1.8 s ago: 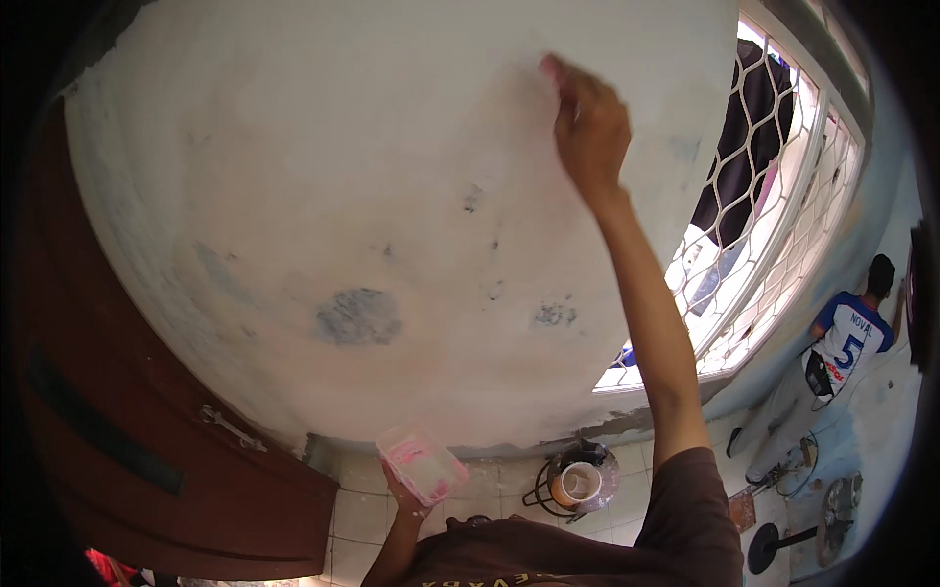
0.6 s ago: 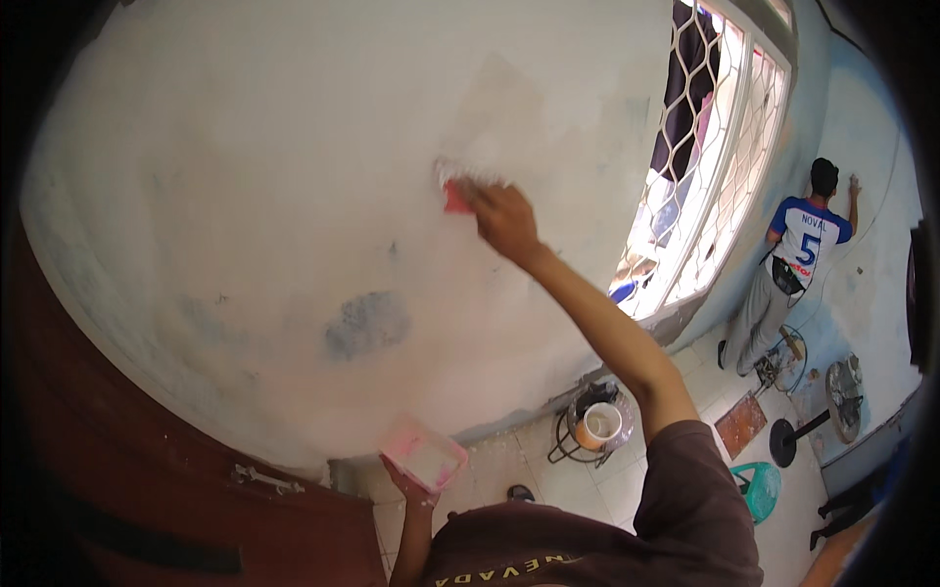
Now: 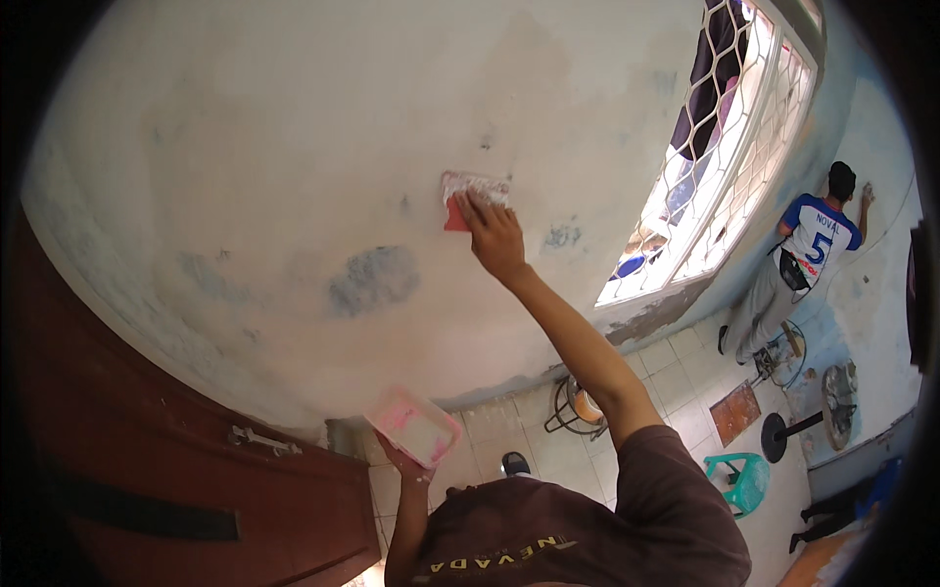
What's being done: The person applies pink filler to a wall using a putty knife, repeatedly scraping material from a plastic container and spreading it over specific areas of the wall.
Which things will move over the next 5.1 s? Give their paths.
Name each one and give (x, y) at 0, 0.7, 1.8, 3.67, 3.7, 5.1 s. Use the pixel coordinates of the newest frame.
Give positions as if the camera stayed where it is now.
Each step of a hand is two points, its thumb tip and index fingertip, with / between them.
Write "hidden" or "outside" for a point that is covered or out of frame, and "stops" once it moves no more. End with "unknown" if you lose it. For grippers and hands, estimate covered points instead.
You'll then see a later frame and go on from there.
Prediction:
red putty knife: (470, 200) (441, 192) (555, 94) (597, 105) (625, 84) (486, 93)
pink plastic filler container: (413, 427) (427, 430) (460, 427) (504, 440) (506, 440) (468, 415)
left hand: (376, 425)/(401, 401) (387, 426)/(418, 406) (429, 431)/(447, 406) (474, 455)/(489, 426) (475, 454)/(490, 425) (425, 420)/(449, 393)
right hand: (485, 214)/(464, 188) (458, 210)/(441, 183) (557, 128)/(550, 95) (601, 125)/(594, 103) (619, 99)/(614, 76) (495, 119)/(488, 93)

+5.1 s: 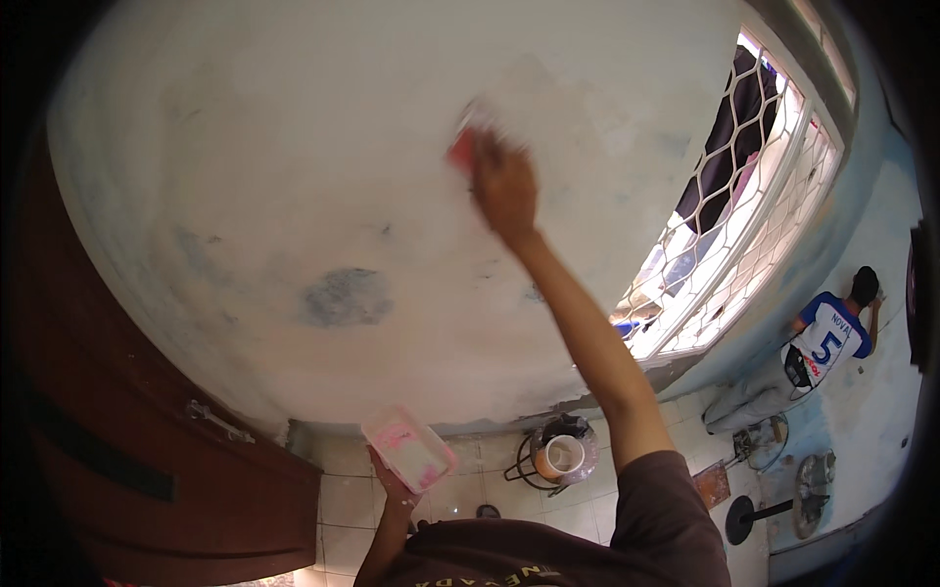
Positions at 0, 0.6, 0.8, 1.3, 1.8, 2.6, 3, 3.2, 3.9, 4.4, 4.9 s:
red putty knife: (476, 139) (482, 109) (376, 309) (357, 458) (337, 471) (334, 463) (345, 466) (348, 466) (344, 482) (345, 474) (418, 440)
pink plastic filler container: (410, 449) (364, 453) (356, 453) (334, 472) (353, 459) (335, 468) (336, 475) (334, 475) (347, 473) (352, 471) (369, 443)
left hand: (366, 444)/(396, 425) (323, 445)/(351, 428) (315, 444)/(344, 427) (295, 468)/(330, 446) (313, 464)/(347, 443) (303, 467)/(330, 442) (302, 468)/(337, 445) (304, 473)/(330, 450) (310, 474)/(339, 453) (311, 465)/(348, 451) (324, 443)/(352, 425)
right hand: (481, 166)/(477, 139) (496, 137)/(492, 108) (393, 312)/(387, 298) (361, 453)/(367, 453) (338, 462)/(340, 456) (332, 466)/(331, 451) (351, 469)/(356, 462) (352, 469)/(361, 463) (348, 486)/(349, 453) (349, 466)/(353, 454) (421, 440)/(398, 428)

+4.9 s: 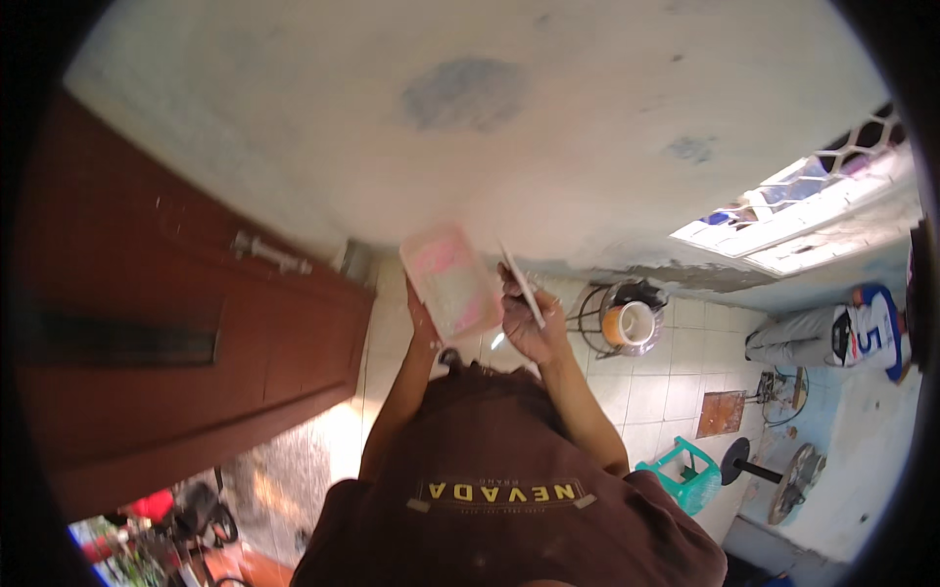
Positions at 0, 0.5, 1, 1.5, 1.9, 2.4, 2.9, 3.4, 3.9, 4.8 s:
red putty knife: (523, 286) (734, 237) hidden (811, 45) (695, 50) (746, 1) hidden hidden (687, 28) hidden
pink plastic filler container: (451, 280) (524, 298) (550, 312) (562, 320) (558, 322) (562, 318) (546, 319) (570, 298) (525, 286) (533, 327)
left hand: (396, 278)/(432, 256) (497, 290)/(526, 278) (524, 316)/(552, 295) (535, 322)/(563, 302) (532, 325)/(563, 306) (536, 325)/(565, 303) (522, 317)/(547, 301) (539, 290)/(571, 278) (496, 287)/(523, 270) (508, 337)/(532, 311)
right hand: (527, 287)/(499, 268) (744, 251)/(734, 224) unknown

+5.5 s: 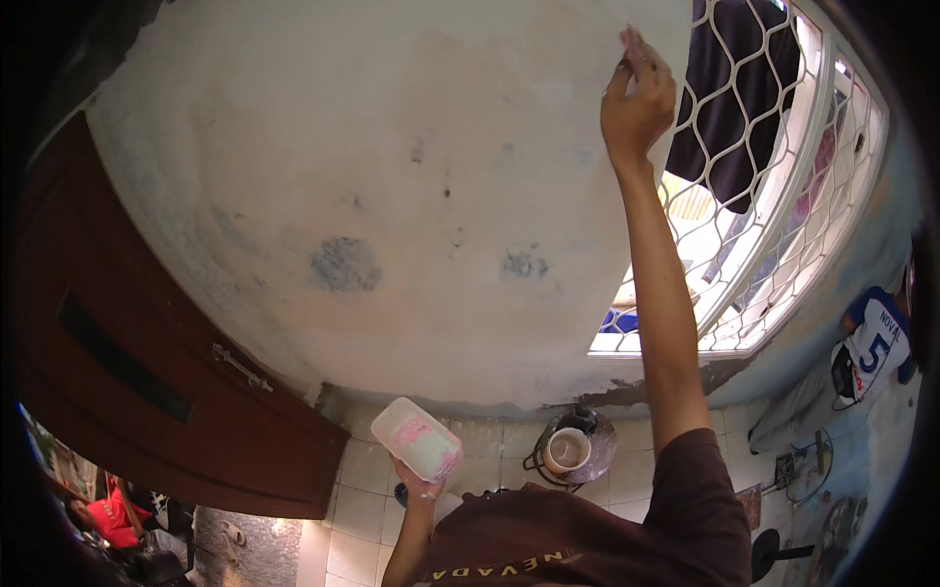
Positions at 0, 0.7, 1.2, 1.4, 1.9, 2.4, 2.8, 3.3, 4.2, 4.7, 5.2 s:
red putty knife: (630, 51) (669, 72) (674, 59) (642, 43) (642, 27) (712, 119) (690, 117) (688, 112) (574, 205) (515, 370) (501, 417)
pink plastic filler container: (416, 439) (429, 432) (430, 428) (437, 428) (447, 423) (454, 416) (449, 413) (452, 410) (453, 411) (474, 396) (472, 424)
left hand: (388, 447)/(414, 426) (400, 432)/(427, 416) (404, 425)/(431, 410) (406, 427)/(433, 410) (421, 420)/(447, 407) (426, 413)/(453, 401) (423, 411)/(448, 398) (425, 408)/(450, 396) (418, 402)/(444, 386) (427, 381)/(458, 367) (426, 414)/(459, 403)
right hand: (602, 68)/(607, 45) (646, 63)/(648, 57) (662, 62)/(663, 49) (626, 63)/(638, 42) (628, 44)/(633, 26) (720, 115)/(723, 114) (704, 113)/(706, 109) (702, 107)/(703, 102) (590, 200)/(594, 186) (526, 361)/(532, 348) (513, 414)/(511, 404)

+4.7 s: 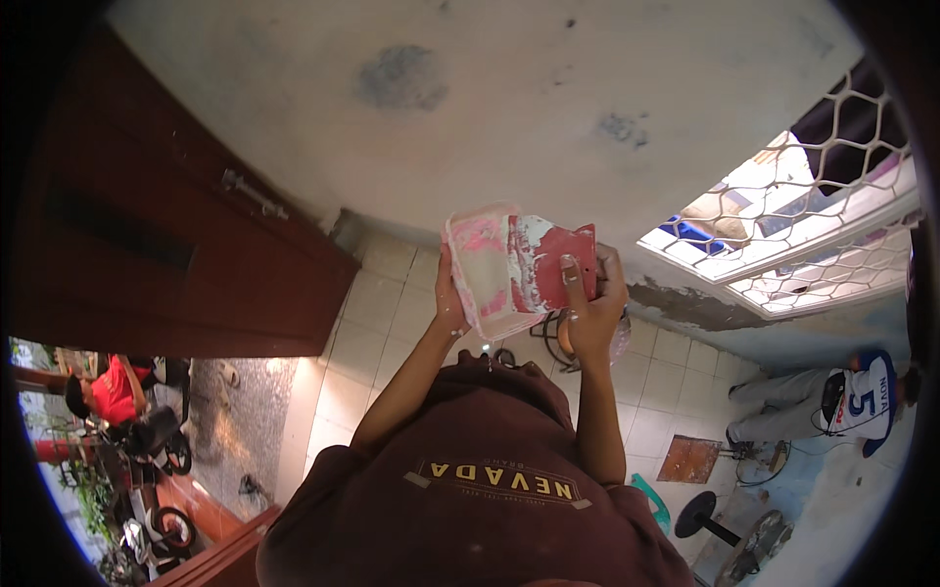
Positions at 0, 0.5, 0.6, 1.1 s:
red putty knife: (551, 264) (518, 307) (505, 315) (480, 313)
pink plastic filler container: (492, 271) (484, 301) (477, 317) (456, 338)
left hand: (440, 245)/(481, 231) (434, 280)/(473, 271) (428, 289)/(467, 282) (412, 310)/(447, 303)
right hand: (567, 258)/(578, 243) (533, 309)/(533, 295) (522, 315)/(523, 312) (506, 312)/(502, 323)

